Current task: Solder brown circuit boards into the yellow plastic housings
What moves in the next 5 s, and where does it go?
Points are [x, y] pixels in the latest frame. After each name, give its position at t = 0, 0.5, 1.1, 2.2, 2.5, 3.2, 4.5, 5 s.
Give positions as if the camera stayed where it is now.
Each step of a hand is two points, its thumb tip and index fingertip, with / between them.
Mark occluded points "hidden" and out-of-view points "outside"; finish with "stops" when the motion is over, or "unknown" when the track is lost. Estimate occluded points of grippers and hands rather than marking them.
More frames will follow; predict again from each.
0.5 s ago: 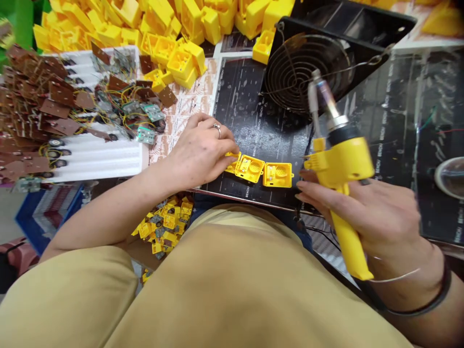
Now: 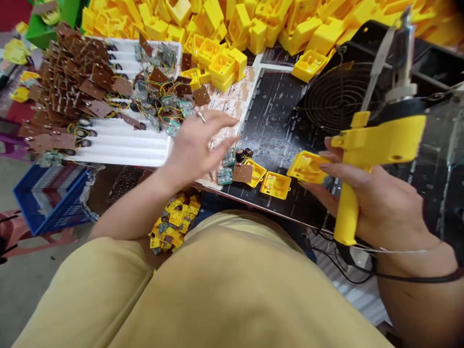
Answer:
yellow soldering gun: [377, 143] [312, 133] [326, 137] [329, 121] [432, 194] [408, 185] hidden [407, 297]
yellow plastic housing: [308, 167] [275, 160] [278, 156] stops
small round black speaker with wires: hidden [239, 154] [238, 157] [284, 158] [338, 203] [314, 196] [315, 200] [315, 201]
left hand: [241, 145]/[242, 128] [242, 142]/[241, 142] [228, 140]/[225, 141] [254, 160]/[248, 163] [303, 194]/[302, 198] [311, 201]/[301, 205] [320, 206]/[310, 209] [316, 205]/[309, 210]
right hand: [308, 184]/[320, 162] [277, 172]/[280, 156] [284, 173]/[288, 160] [277, 172]/[301, 144] [330, 213]/[372, 199] [326, 197]/[351, 188] unknown

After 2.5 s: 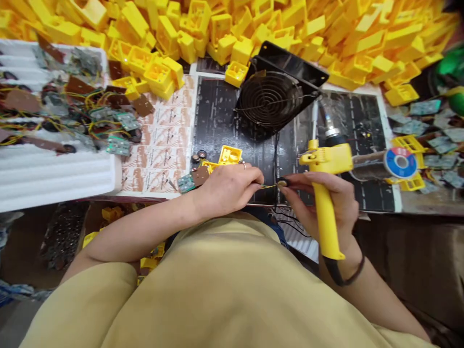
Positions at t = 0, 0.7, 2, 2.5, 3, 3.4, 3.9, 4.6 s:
yellow soldering gun: [328, 160] [316, 157] hidden [337, 237] [341, 225] [355, 229] [351, 232] [344, 237]
small round black speaker with wires: [282, 183] [266, 182] stops
left hand: [257, 183]/[257, 187] [265, 187]/[259, 192] [272, 188]/[266, 193] [270, 188]/[266, 194] [275, 190]/[271, 192] [274, 191]/[270, 193] [274, 189]/[266, 192] [275, 189]/[270, 194]
right hand: [279, 193]/[299, 174] [274, 180]/[287, 169] unknown

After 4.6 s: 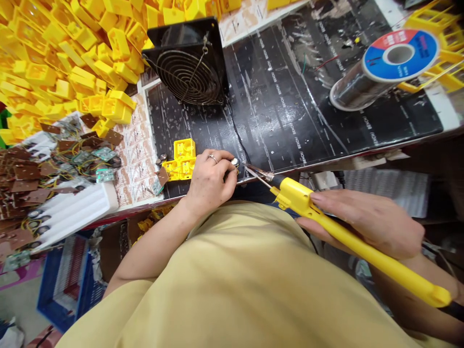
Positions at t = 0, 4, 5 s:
yellow soldering gun: [297, 197] [204, 168] [214, 159]
left hand: [233, 167]/[233, 173] [173, 163]/[178, 163] [176, 161]/[180, 161]
right hand: [300, 218]/[320, 195] [224, 183]/[196, 152] [210, 175]/[231, 172]

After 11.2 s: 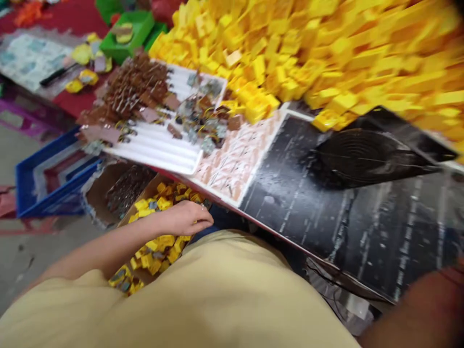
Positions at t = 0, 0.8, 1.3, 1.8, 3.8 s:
yellow soldering gun: hidden hidden [345, 199] [376, 225] hidden
yellow plastic housing: hidden hidden [267, 177] [264, 178] [267, 196]
yellow plastic housing: hidden [291, 190] [284, 191] [277, 192] [290, 206]
yellow plastic housing: hidden hidden [303, 210] [308, 222] hidden
yellow plastic housing with grille: hidden [287, 158] [280, 167] stops
left hand: [209, 222]/[211, 225] [285, 196]/[308, 173] [273, 196]/[282, 169] [269, 202]/[277, 182] [206, 110]/[202, 112]

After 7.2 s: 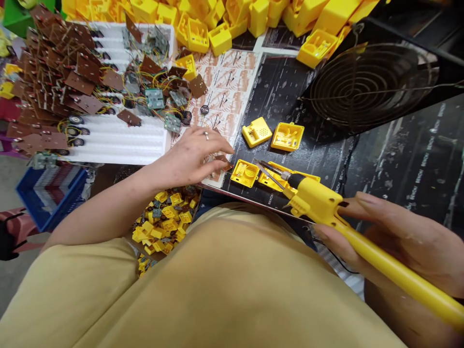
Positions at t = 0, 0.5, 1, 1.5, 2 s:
yellow soldering gun: hidden [310, 198] [312, 200] [295, 202] [292, 203]
left hand: [227, 166]/[232, 160] [230, 161]/[230, 166] [233, 158]/[234, 160] stops

